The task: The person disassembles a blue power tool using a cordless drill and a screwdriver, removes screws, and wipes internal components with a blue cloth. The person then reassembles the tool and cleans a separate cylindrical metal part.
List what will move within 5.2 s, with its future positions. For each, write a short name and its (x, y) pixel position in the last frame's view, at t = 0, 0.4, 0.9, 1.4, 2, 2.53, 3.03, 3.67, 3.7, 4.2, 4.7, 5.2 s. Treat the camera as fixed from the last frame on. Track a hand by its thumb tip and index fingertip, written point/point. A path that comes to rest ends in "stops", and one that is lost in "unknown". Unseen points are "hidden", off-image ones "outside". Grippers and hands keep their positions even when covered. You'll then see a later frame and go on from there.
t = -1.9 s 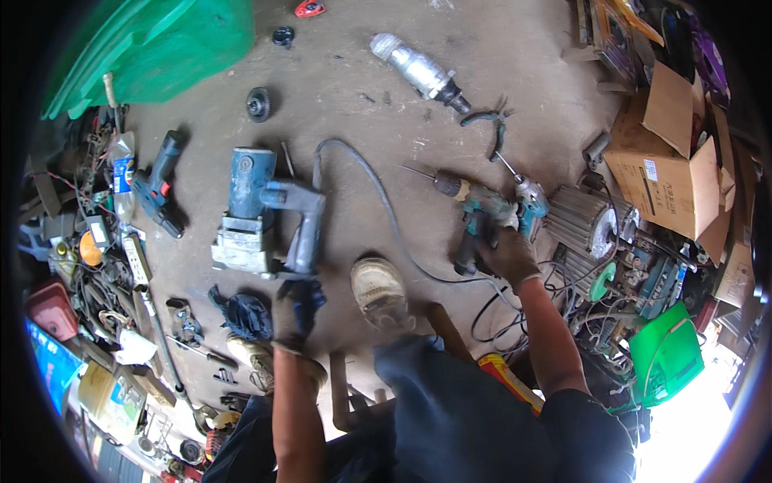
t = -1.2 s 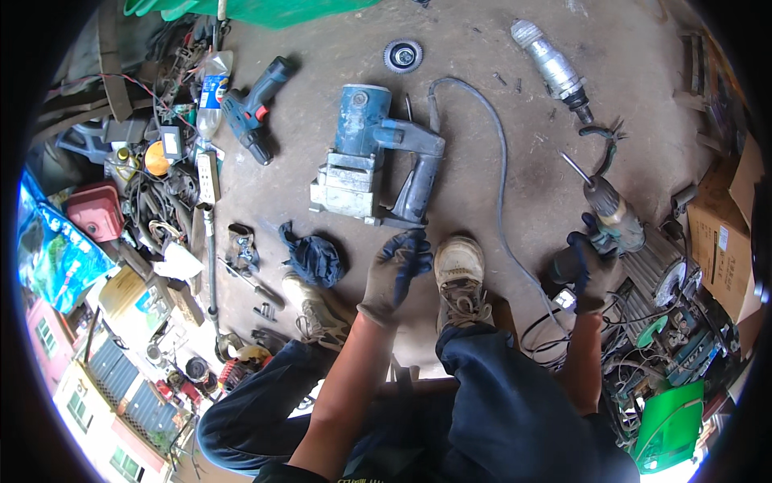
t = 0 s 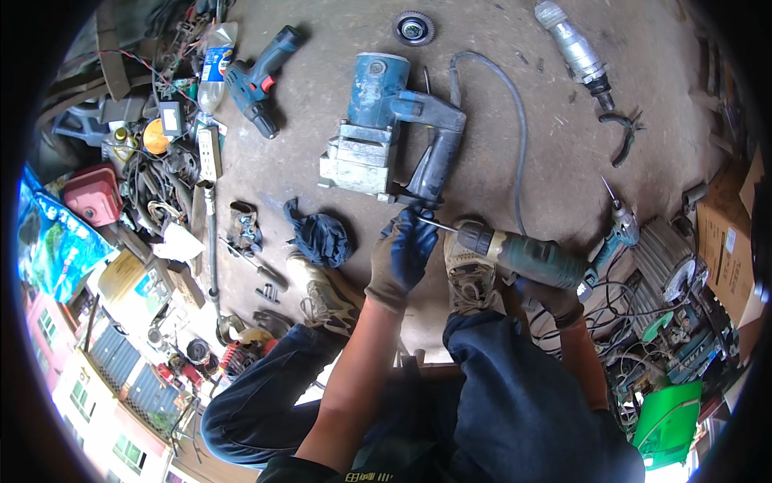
blue and silver rotary hammer body: (378, 128) (378, 128) (378, 128) (393, 118) (395, 116) (396, 117) (395, 116) (396, 115) (396, 115) (395, 116) (401, 108) (364, 127)
teal cordless drill with long bit: (531, 260) (523, 248) (510, 232) (504, 230) (495, 229) (492, 231) (491, 229) (493, 225) (494, 225) (530, 229) (593, 213) (581, 154)
left hand: (402, 217)/(418, 208) (424, 219)/(424, 201) (366, 182)/(363, 175) (396, 148)/(400, 129) (401, 147)/(399, 129) (404, 144)/(401, 128) (404, 145)/(403, 126) (405, 145)/(402, 127) (406, 145)/(403, 127) (406, 147)/(406, 130) (413, 148)/(411, 131) (243, 210)/(252, 184)
right hand: (521, 287)/(528, 250) (516, 279)/(515, 246) (512, 259)/(501, 239) (506, 257)/(493, 241) (504, 257)/(490, 246) (504, 259)/(487, 248) (504, 256)/(487, 245) (505, 252)/(489, 241) (505, 251)/(489, 240) (537, 254)/(521, 236) (562, 238)/(569, 232) (398, 190)/(380, 178)

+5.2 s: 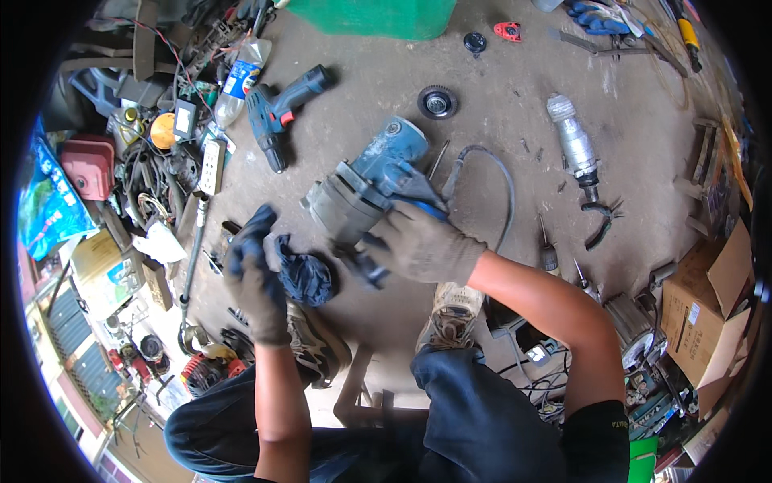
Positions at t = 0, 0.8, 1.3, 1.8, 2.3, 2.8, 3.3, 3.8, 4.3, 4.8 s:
blue and silver rotary hammer body: (372, 187) (411, 212) (411, 212) (411, 212) (411, 212) (411, 212) (411, 212) (415, 224) stops
teal cordless drill with long bit: (550, 261) (550, 261) (559, 286) (601, 264) (577, 263) (575, 263) (602, 246) (608, 208) (588, 190) (555, 177)
left hand: (250, 245)/(261, 221) (402, 224)/(403, 205) (363, 204)/(368, 192) (384, 221)/(391, 204) (396, 228)/(400, 213) (398, 224)/(401, 211) (408, 208)/(414, 192) (403, 179)/(415, 163) (404, 184)/(404, 147) (406, 181)/(400, 152)
right hand: (391, 252)/(377, 236) (504, 260)/(500, 251) (522, 302)/(521, 300) (555, 298)/(545, 277) (514, 315)/(531, 269) (517, 309)/(533, 268) (527, 298)/(539, 263) (529, 250)/(535, 218) (537, 226)/(532, 204) (534, 204)/(525, 197)

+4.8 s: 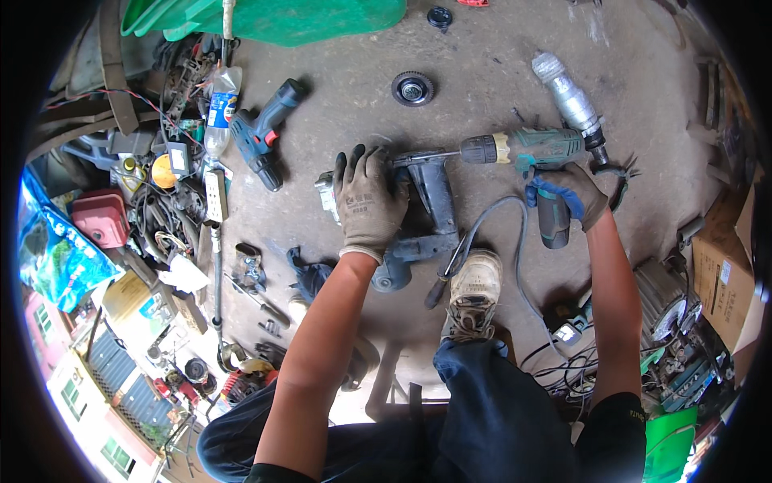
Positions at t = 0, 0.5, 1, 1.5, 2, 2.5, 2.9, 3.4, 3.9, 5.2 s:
blue and silver rotary hammer body: (409, 215) (407, 216) (409, 218) (413, 215) (413, 216) (414, 216) (415, 216) (415, 216) (416, 216) (374, 219)
teal cordless drill with long bit: (537, 150) (539, 151) (533, 146) (531, 146) (531, 147) (529, 145) (529, 141) (529, 139) (528, 139) (573, 255)
blue cloth: (309, 274) (309, 274) (309, 274) (309, 274) (309, 274) (309, 274) (309, 274) (309, 274) (309, 274) (453, 265)
left hand: (398, 176)/(386, 147) (398, 176)/(394, 151) (396, 172)/(388, 145) (399, 171)/(388, 146) (399, 173)/(388, 147) (399, 172)/(390, 149) (398, 174)/(389, 148) (398, 172)/(389, 147) (400, 173)/(387, 146) (444, 286)/(424, 235)
right hand: (538, 176)/(528, 169) (543, 179)/(533, 168) (524, 177)/(523, 165) (524, 180)/(524, 177) (521, 178)/(522, 173) (518, 177)/(521, 172) (520, 173)/(522, 169) (520, 172)/(523, 167) (519, 170)/(520, 166) (450, 314)/(458, 241)

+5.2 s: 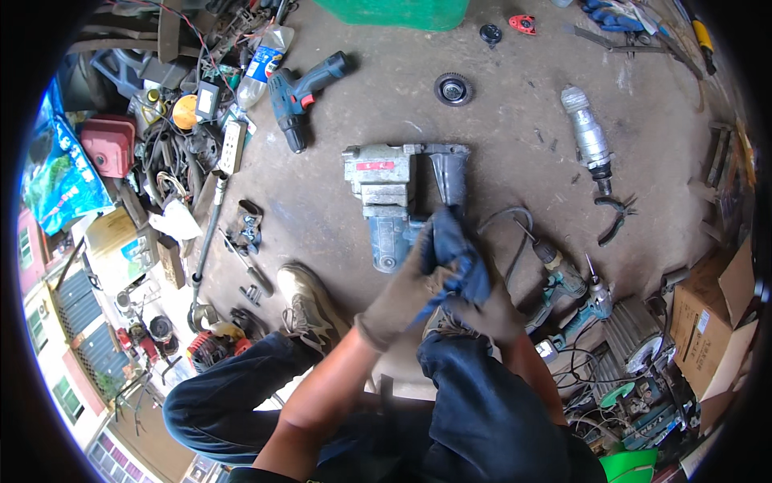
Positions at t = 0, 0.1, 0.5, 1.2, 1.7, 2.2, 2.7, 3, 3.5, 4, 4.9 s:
blue and silver rotary hammer body: (396, 197) (396, 197) (398, 190) (405, 189) (404, 186) (398, 184) (400, 185) (398, 186) (395, 178) (410, 189) (645, 220)
blue cloth: (458, 256) (480, 232) (435, 169) (450, 221) (448, 144) (445, 144) (508, 152) (436, 148) (430, 157) (356, 207) (173, 256)
left hand: (452, 269)/(439, 222) (445, 261)/(435, 221) (432, 249)/(422, 218) (440, 246)/(425, 216) (442, 247)/(426, 215) (433, 240)/(420, 210) (435, 241)/(422, 210) (437, 244)/(421, 214) (431, 238)/(414, 206) (356, 213)/(375, 206) (159, 310)/(161, 243)
right hand: (449, 301)/(471, 232) (466, 263)/(485, 213) (438, 180)/(435, 161) (460, 239)/(454, 206) (441, 187)/(434, 146) (443, 164)/(438, 136) (498, 135)/(491, 123) (444, 180)/(433, 129) (430, 184)/(431, 166) (426, 230)/(424, 191) (662, 249)/(658, 237)

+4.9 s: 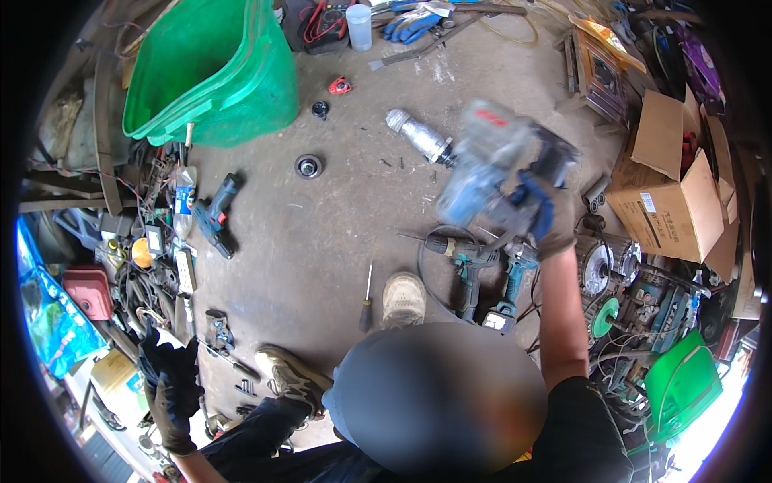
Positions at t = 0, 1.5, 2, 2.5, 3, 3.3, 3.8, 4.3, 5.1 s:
blue and silver rotary hammer body: (501, 167) (556, 179) stops
blue cloth: (169, 360) (479, 241) (414, 227) (319, 223) (346, 203) (338, 212) (300, 226) (305, 231) (306, 236)
silver cylindrical metal part: (421, 136) (434, 139) (304, 195) (284, 236) (290, 230) (299, 231) (293, 225) (296, 229) (291, 233)
left hand: (163, 369)/(156, 335) (428, 154)/(439, 131) (321, 221)/(307, 185) (305, 254)/(289, 225) (312, 246)/(291, 222) (320, 249)/(299, 227) (320, 241)/(297, 229) (321, 253)/(298, 230) (312, 262)/(296, 229)
right hand: (527, 177)/(522, 171) (480, 271)/(470, 250) (425, 255)/(422, 220) (327, 235)/(317, 214) (359, 204)/(344, 190) (348, 218)/(338, 198) (289, 240)/(299, 220) (301, 231)/(304, 221) (301, 240)/(296, 228)

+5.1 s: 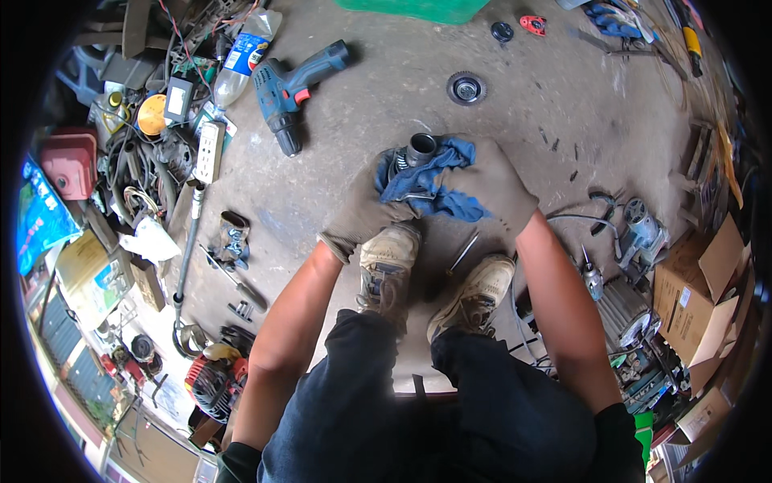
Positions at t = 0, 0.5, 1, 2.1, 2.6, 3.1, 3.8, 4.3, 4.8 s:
blue cloth: (440, 179) (453, 173) (472, 152) (438, 177) (473, 173) (431, 168) (466, 148) (450, 186) (526, 148)
silver cylindrical metal part: (414, 163) (401, 168) (398, 168) (415, 159) (415, 163) (420, 176) (433, 187) (435, 193) (454, 186)
left hand: (423, 211)/(409, 155) (400, 216)/(399, 147) (405, 212)/(400, 149) (426, 203)/(405, 153) (427, 201)/(406, 154) (445, 205)/(424, 155) (450, 220)/(431, 160) (461, 223)/(445, 161) (458, 217)/(439, 165)
right hand: (433, 182)/(424, 160) (430, 134)/(422, 136) (475, 149)/(470, 127) (423, 189)/(438, 150) (477, 143)/(468, 132) (441, 173)/(436, 137) (497, 168)/(478, 140) (461, 198)/(460, 162) (537, 131)/(522, 121)

